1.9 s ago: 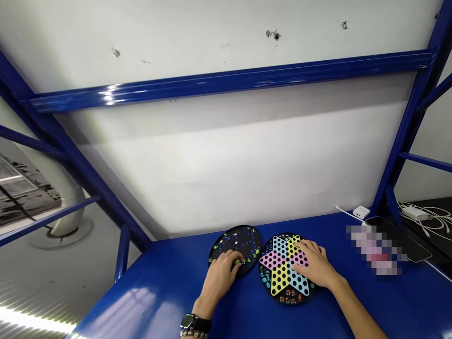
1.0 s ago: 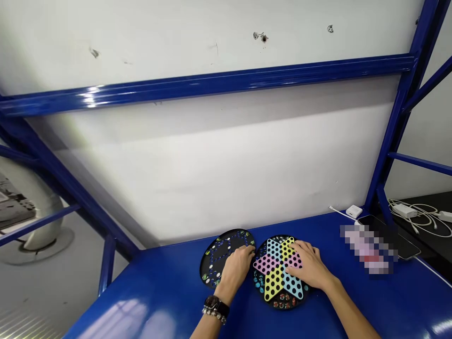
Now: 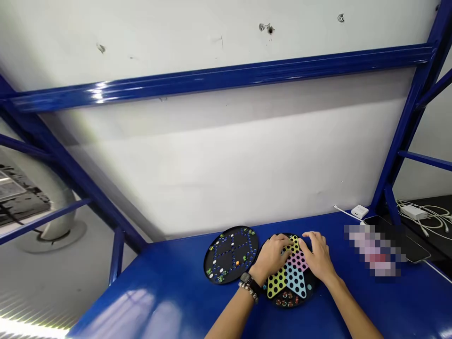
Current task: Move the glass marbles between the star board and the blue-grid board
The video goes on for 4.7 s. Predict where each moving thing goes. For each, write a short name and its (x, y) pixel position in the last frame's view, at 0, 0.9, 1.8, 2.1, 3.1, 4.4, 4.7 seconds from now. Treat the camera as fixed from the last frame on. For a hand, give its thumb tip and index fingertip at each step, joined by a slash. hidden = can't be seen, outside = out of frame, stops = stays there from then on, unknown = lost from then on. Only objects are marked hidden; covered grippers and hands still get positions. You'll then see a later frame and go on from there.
left hand: (288, 249)/(292, 245) (292, 239)/(296, 236) (217, 243)/(217, 237) (222, 240)/(222, 235) (306, 240)/(308, 238) (236, 260)/(238, 259) (306, 273)/(308, 268)
right hand: (300, 240)/(300, 240) (316, 233)/(308, 237) (313, 232)/(306, 238) stops

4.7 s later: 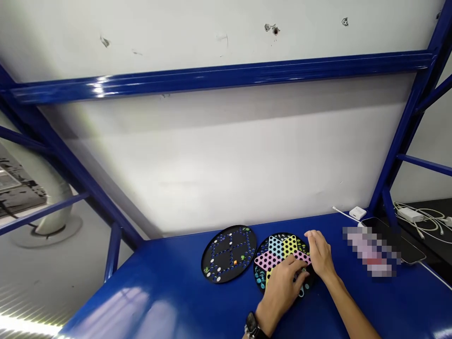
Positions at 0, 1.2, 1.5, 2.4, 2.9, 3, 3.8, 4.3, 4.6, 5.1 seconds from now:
left hand: (304, 273)/(307, 268) (237, 254)/(236, 251) (211, 263)/(211, 258) (209, 268)/(213, 269) (210, 267)/(213, 269) (210, 267)/(213, 269) (209, 267)/(212, 263) (212, 265)/(211, 260) (212, 266)/(212, 266) (219, 276)/(221, 277)
right hand: (310, 233)/(303, 239) (288, 258)/(285, 249) (258, 252)/(254, 241) (244, 240)/(236, 234) (240, 239)/(232, 230) (239, 238)/(232, 231) (216, 266)/(214, 258) (232, 265)/(232, 262) (235, 276)/(237, 271) (258, 258)/(255, 257)

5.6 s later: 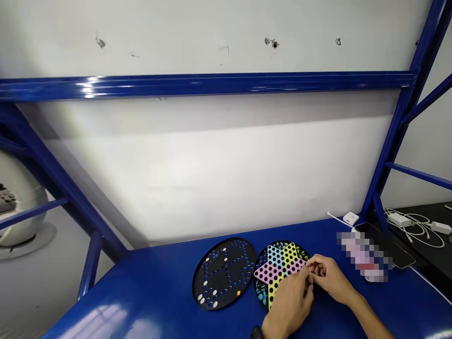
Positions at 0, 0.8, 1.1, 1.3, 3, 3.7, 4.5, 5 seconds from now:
round blue-grid board: (225, 273) (225, 273) (225, 273) (225, 273) (287, 307) (282, 278) (274, 273) (275, 274)
left hand: (307, 288)/(310, 288) (228, 294)/(233, 285) (241, 284)/(243, 292) (255, 275)/(256, 282) (257, 286)/(254, 288) (262, 267)/(259, 254) (259, 271)/(249, 252) (252, 259)/(248, 258)
right hand: (307, 271)/(307, 271) (309, 265)/(311, 278) (312, 261)/(314, 274) (313, 258)/(321, 275) (310, 298)/(315, 276) (296, 255)/(300, 249) (285, 266)/(288, 243) (293, 256)/(295, 243)

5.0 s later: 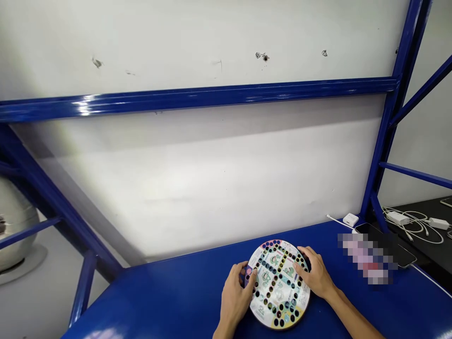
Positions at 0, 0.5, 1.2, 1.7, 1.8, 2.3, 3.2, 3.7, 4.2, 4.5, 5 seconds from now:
round blue-grid board: (278, 282) (307, 244) (314, 245) stops
round colorful star board: (280, 325) (276, 287) (268, 291) (272, 292) stops
left hand: (254, 268)/(250, 267) (245, 273)/(249, 264) (232, 282)/(240, 277) (237, 284)/(242, 279) (237, 283)/(243, 280) (236, 283)/(242, 279) (236, 282)/(242, 279) (237, 282)/(242, 279) stops
right hand: (296, 262)/(297, 248) (333, 235)/(329, 238) (310, 268)/(308, 258) (307, 292)/(303, 296) (310, 292)/(307, 300) (303, 292)/(305, 297) (304, 266)/(302, 263) (305, 298)/(303, 300) (311, 259)/(308, 255) (303, 293)/(304, 289) (305, 297)/(305, 288)

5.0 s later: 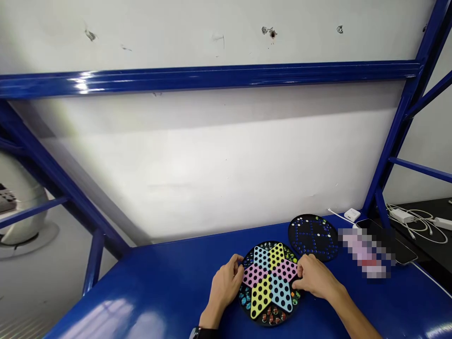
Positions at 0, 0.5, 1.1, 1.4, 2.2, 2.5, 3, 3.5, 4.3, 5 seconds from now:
left hand: (238, 265)/(243, 264) (290, 288)/(295, 286) (293, 281)/(299, 283) (294, 284)/(300, 290) (295, 306)/(303, 294) (291, 302)/(300, 293) (301, 252)/(308, 249) (288, 282)/(292, 282) (288, 283)/(294, 285) (292, 268)/(296, 270)
right hand: (300, 285)/(301, 277) (300, 260)/(305, 268) (305, 245)/(308, 251) (301, 243)/(306, 254) (328, 227)/(321, 227) (320, 227)/(313, 225) (316, 230)/(309, 232) (307, 235)/(304, 243) (298, 249)/(294, 250) (301, 243)/(299, 248)

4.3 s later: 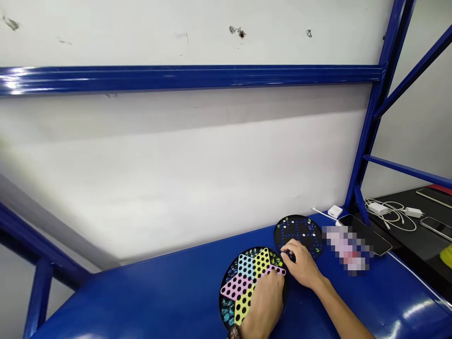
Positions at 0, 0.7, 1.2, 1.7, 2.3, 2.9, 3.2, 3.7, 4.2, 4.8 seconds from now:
left hand: (274, 290)/(281, 291) (279, 274)/(284, 275) (278, 299)/(285, 298) (280, 287)/(283, 293) (270, 263)/(274, 257) (278, 268)/(276, 260) (275, 266)/(275, 257) (279, 257)/(275, 250) (281, 246)/(282, 245) (271, 258)/(273, 256)
right hand: (284, 253)/(280, 255) (287, 247)/(285, 252) (288, 245)/(286, 251) (289, 243)/(288, 251) (299, 233)/(297, 243) (292, 239)/(294, 251) (286, 246)/(287, 257) (284, 256)/(282, 262) (289, 247)/(288, 253) (290, 248)/(289, 253)

